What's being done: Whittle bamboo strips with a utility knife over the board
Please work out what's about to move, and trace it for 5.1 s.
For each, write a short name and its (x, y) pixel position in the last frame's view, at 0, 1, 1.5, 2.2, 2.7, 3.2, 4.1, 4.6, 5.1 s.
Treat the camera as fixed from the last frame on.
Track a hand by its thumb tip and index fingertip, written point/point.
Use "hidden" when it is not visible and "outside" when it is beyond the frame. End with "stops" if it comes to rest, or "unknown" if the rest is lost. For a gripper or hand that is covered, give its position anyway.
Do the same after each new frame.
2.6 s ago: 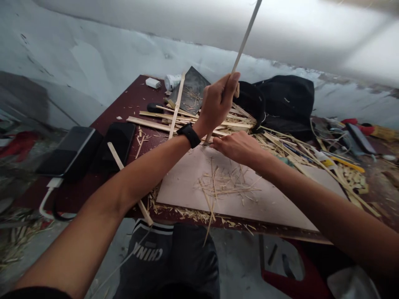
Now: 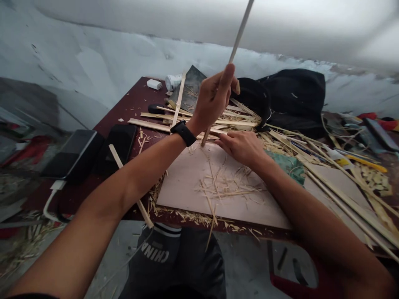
long thin bamboo strip: (228, 70) (223, 81) (209, 79) (202, 81) (200, 77) (216, 80) (215, 81) (234, 68) (246, 113)
utility knife: (215, 141) (214, 144) (215, 143) (215, 143) (214, 144) (214, 144) (214, 144) (219, 144) (215, 150)
left hand: (233, 61)/(239, 96) (232, 68)/(221, 99) (214, 64)/(210, 95) (205, 62)/(203, 93) (200, 62)/(199, 94) (227, 65)/(217, 98) (224, 62)/(213, 94) (247, 62)/(231, 88) (243, 116)/(234, 118)
right hand: (215, 142)/(222, 143) (211, 145)/(218, 147) (216, 143)/(222, 145) (215, 143)/(223, 145) (213, 146)/(223, 151) (212, 146)/(218, 146) (214, 146)/(223, 149) (219, 145)/(226, 146) (216, 151)/(222, 150)

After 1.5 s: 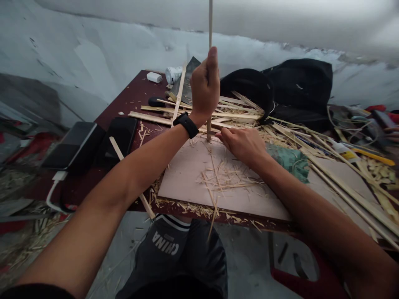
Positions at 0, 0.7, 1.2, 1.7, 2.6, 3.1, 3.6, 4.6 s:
long thin bamboo strip: (210, 66) (203, 69) (201, 66) (218, 67) (216, 68) (237, 52) (249, 104) (246, 45)
left hand: (216, 48)/(212, 84) (206, 48)/(205, 83) (201, 49)/(200, 84) (229, 48)/(219, 87) (226, 46)/(215, 83) (251, 42)/(234, 75) (245, 107)/(236, 110) (252, 47)/(242, 88)
right hand: (217, 136)/(224, 138) (217, 136)/(224, 139) (215, 139)/(225, 145) (213, 139)/(220, 139) (215, 139)/(225, 143) (220, 137)/(228, 139) (218, 144)/(224, 144) (225, 136)/(231, 139)

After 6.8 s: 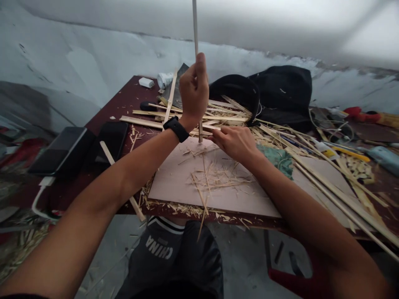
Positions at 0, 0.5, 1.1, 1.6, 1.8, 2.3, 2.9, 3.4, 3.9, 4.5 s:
long thin bamboo strip: (198, 68) (207, 74) (209, 64) (215, 54) (202, 49) (212, 60) (209, 60) (208, 62) (218, 61) (210, 60)
utility knife: (209, 137) (206, 142) (204, 142) (205, 144) (208, 136) (204, 141) (203, 139) (202, 139) (201, 139) (214, 142)
left hand: (204, 52)/(201, 90) (216, 58)/(205, 91) (215, 58)/(211, 94) (217, 66)/(213, 94) (209, 52)/(207, 90) (215, 53)/(210, 90) (208, 57)/(208, 90) (208, 52)/(207, 89) (223, 55)/(216, 92) (213, 55)/(210, 90)
right hand: (208, 139)/(215, 139) (204, 144)/(210, 143) (202, 145)/(207, 146) (202, 146)/(211, 149) (207, 138)/(214, 139) (205, 141)/(209, 142) (205, 140)/(209, 141) (205, 140)/(208, 141) (201, 142)/(206, 145) (213, 142)/(218, 143)

